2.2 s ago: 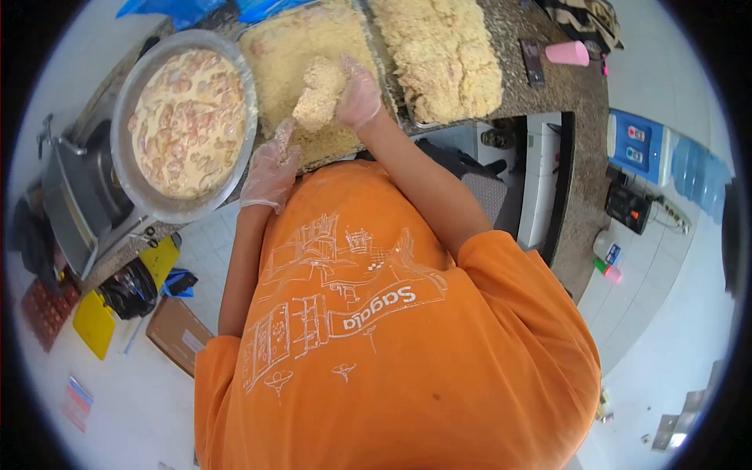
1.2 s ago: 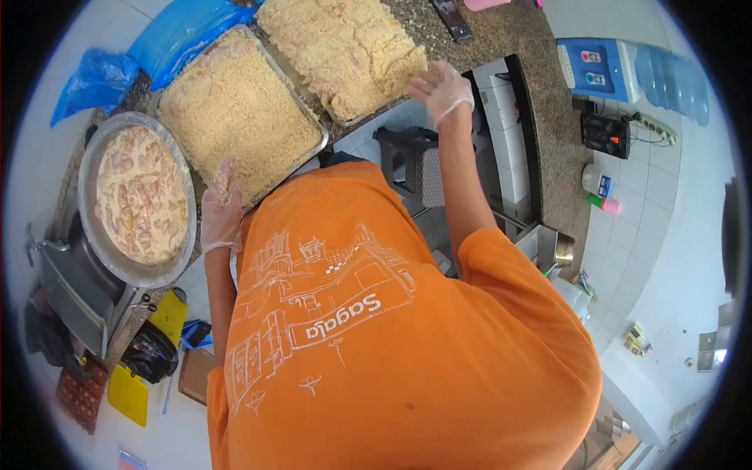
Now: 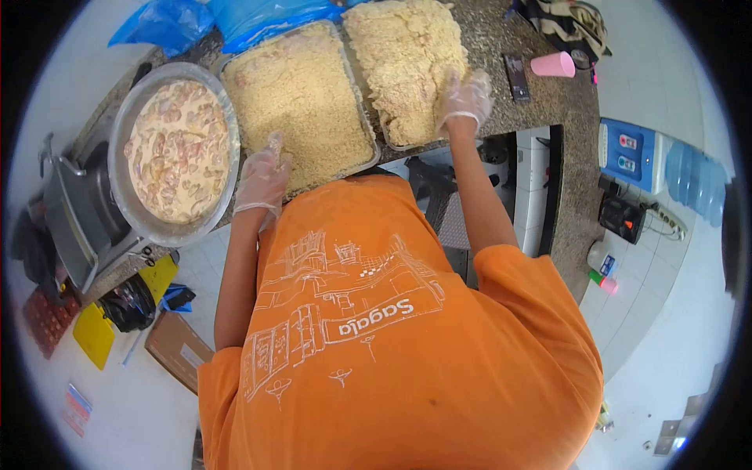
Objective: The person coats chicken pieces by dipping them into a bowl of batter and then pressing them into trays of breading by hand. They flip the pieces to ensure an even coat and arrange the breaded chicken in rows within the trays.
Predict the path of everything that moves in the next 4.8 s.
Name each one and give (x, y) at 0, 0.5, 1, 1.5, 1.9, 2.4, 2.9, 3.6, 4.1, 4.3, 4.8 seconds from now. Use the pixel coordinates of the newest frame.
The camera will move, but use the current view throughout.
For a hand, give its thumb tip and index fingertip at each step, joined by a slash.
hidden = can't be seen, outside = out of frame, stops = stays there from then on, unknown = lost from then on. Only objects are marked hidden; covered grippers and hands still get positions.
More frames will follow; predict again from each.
breaded chicken piece: (447, 92) (458, 108) stops
left hand: (287, 163)/(277, 140) (304, 160)/(279, 133) (288, 129)/(265, 104) (270, 84)/(265, 76) (296, 158)/(278, 134) (295, 99)/(274, 92) (301, 122)/(288, 111) (277, 108)/(280, 106) (279, 132)/(276, 133) (304, 149)/(298, 145) (301, 138)/(286, 128)
right hand: (454, 73)/(480, 70) (342, 128)/(340, 97) (325, 111)/(323, 79) (304, 69)/(294, 52) (324, 119)/(322, 95) (294, 75)/(314, 54) (298, 87)/(302, 82) (307, 81)/(294, 69) (342, 97)/(332, 87) (324, 137)/(323, 114) (312, 115)/(311, 107)

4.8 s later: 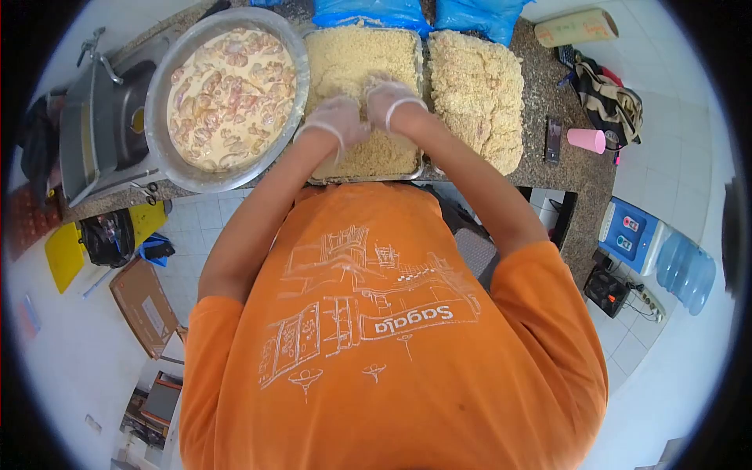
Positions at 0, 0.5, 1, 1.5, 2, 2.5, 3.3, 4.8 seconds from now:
breaded chicken piece: (376, 89) (382, 98) (392, 78) (410, 125) (450, 152) stops
breaded chicken piece: hidden (339, 89) (339, 89) (339, 89) (339, 89) (339, 89) (374, 107) hidden
left hand: (363, 130)/(348, 116) (362, 147)/(347, 130) (330, 156)/(318, 130) (317, 165)/(310, 142) (318, 162)/(313, 142) (335, 135)/(321, 120) (315, 158)/(313, 141) (343, 156)/(329, 136)
right hand: (376, 113)/(376, 105) (387, 108)/(385, 107) (400, 81)/(400, 62) (438, 109)/(411, 99) (447, 179)/(436, 156) (400, 111)/(403, 105) (392, 81)/(376, 81) (398, 148)/(388, 130)

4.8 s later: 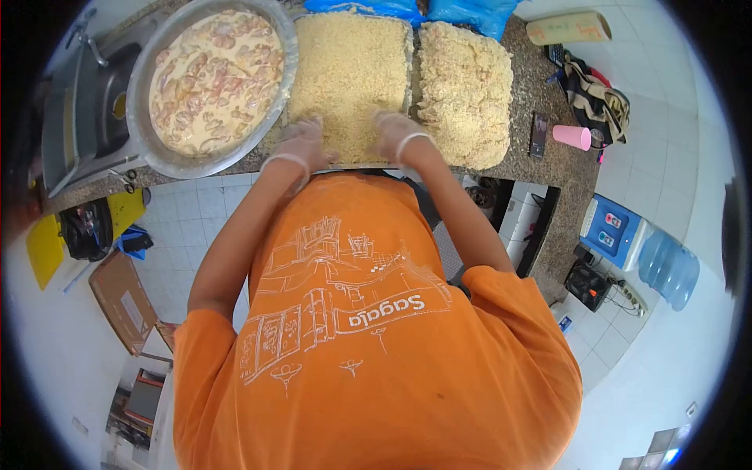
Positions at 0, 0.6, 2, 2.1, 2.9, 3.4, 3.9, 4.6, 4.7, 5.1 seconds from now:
left hand: (328, 141)/(314, 121) (307, 176)/(308, 169) (314, 166)/(312, 167) (316, 163)/(314, 162) (343, 57)/(338, 42) (334, 78)/(320, 72) (352, 92)/(341, 82) (312, 113)/(316, 121) (308, 126)/(319, 136) (301, 131)/(311, 130)
right hand: (384, 135)/(375, 117) (390, 170)/(391, 167) (387, 160)/(385, 160) (384, 165)/(382, 161) (372, 91)/(366, 85) (350, 52)/(352, 50) (383, 113)/(380, 105) (341, 103)/(336, 100) (332, 105)/(329, 99) (325, 89)/(325, 94)

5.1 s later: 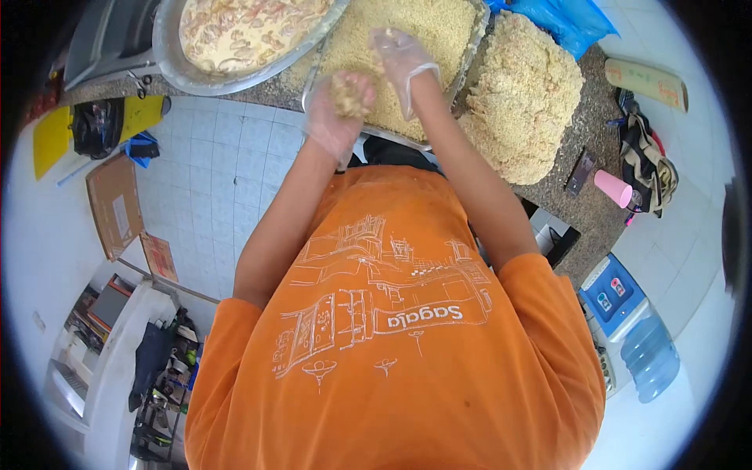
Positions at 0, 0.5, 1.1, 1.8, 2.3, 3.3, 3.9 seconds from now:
metal tray of breadcrumbs: (396, 59) (396, 59) (396, 59) (396, 59) (396, 59) (386, 59) (409, 44)
clump of breading crumbs: (348, 95) (318, 90) hidden hidden hidden hidden hidden
left hand: (331, 74)/(342, 75) (297, 77)/(317, 68) (265, 85)/(271, 76) (444, 53)/(445, 70) (375, 90)/(377, 79) (335, 125)/(331, 123) (440, 73)/(422, 68)
right hand: (372, 37)/(372, 43) (365, 68)/(362, 38) (427, 80)/(430, 58) (445, 59)/(429, 43) (446, 48)/(448, 39) (408, 147)/(403, 145) (444, 89)/(430, 64)

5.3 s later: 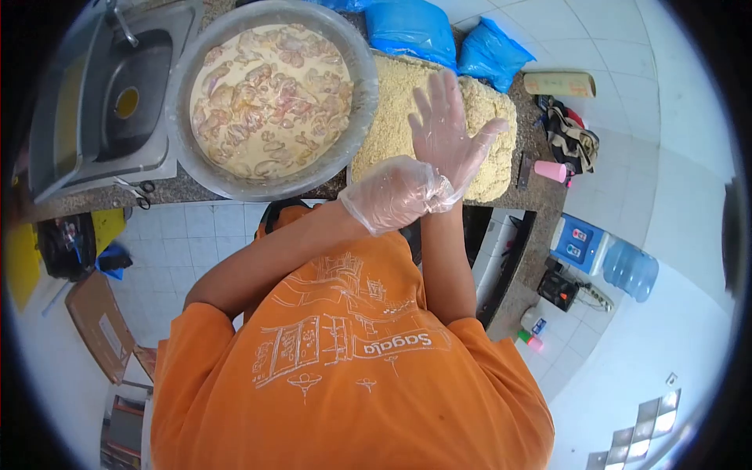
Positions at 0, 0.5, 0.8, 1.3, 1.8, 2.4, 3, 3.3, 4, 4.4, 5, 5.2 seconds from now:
battered chicken piece: hidden hidden hidden hidden hidden (274, 92) (399, 81) (400, 73) hidden hidden hidden hidden
battered chicken piece: hidden hidden hidden hidden hidden hidden hidden hidden (299, 99) (413, 78) stops
left hand: (437, 200)/(440, 199) (289, 24)/(314, 25) (146, 108)/(213, 65) (112, 242)/(139, 193) (132, 247)/(161, 201) (138, 247)/(170, 204) (155, 251)/(182, 207) (174, 262)/(196, 215) (152, 283)/(174, 235) (152, 257)/(178, 211) (172, 289)/(193, 241) (164, 304)/(182, 255)
right hand: (503, 124)/(454, 83) (287, 138)/(302, 119) (227, 185)/(214, 186) (220, 78)/(221, 73) (264, 68)/(273, 60) (267, 104)/(281, 84) (404, 74)/(405, 71) (410, 67)/(407, 67) (300, 106)/(299, 97) (418, 73)/(417, 73) (254, 92)/(260, 80) (225, 104)/(237, 86)

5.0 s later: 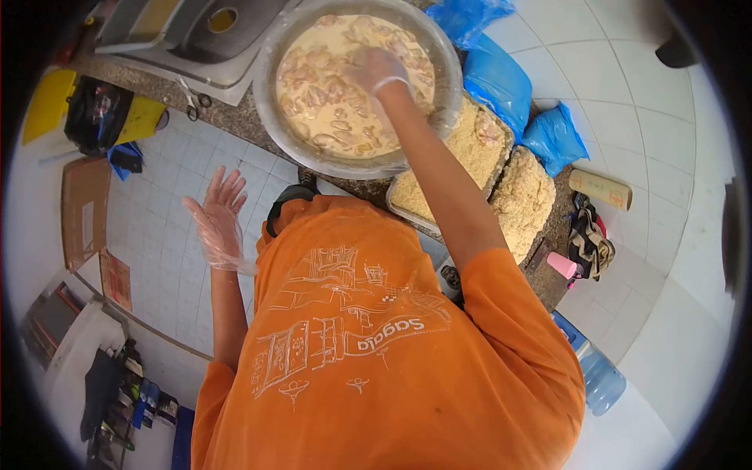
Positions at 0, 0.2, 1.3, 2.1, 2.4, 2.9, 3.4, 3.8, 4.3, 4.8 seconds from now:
battered chicken piece: hidden hidden (383, 101) (463, 134) hidden hidden hidden (455, 139) stops
battered chicken piece: hidden hidden hidden hidden hidden (347, 58) (394, 81) (375, 101) (417, 102) (479, 156)
left hand: (184, 199)/(225, 168) (165, 209)/(206, 177) (170, 184)/(213, 159) (194, 177)/(238, 151) (181, 184)/(222, 159) (158, 188)/(200, 161) (167, 169)/(211, 144) (171, 175)/(217, 151) (174, 172)/(217, 147) (202, 159)/(249, 138)
right hand: (351, 70)/(359, 62) (320, 65)/(336, 57) (375, 99)/(386, 91) (470, 129)/(471, 129) (423, 83)/(429, 80) (350, 62)/(360, 55) (404, 76)/(408, 70) (368, 98)/(382, 96) (435, 105)/(430, 103) (488, 148)/(488, 145)

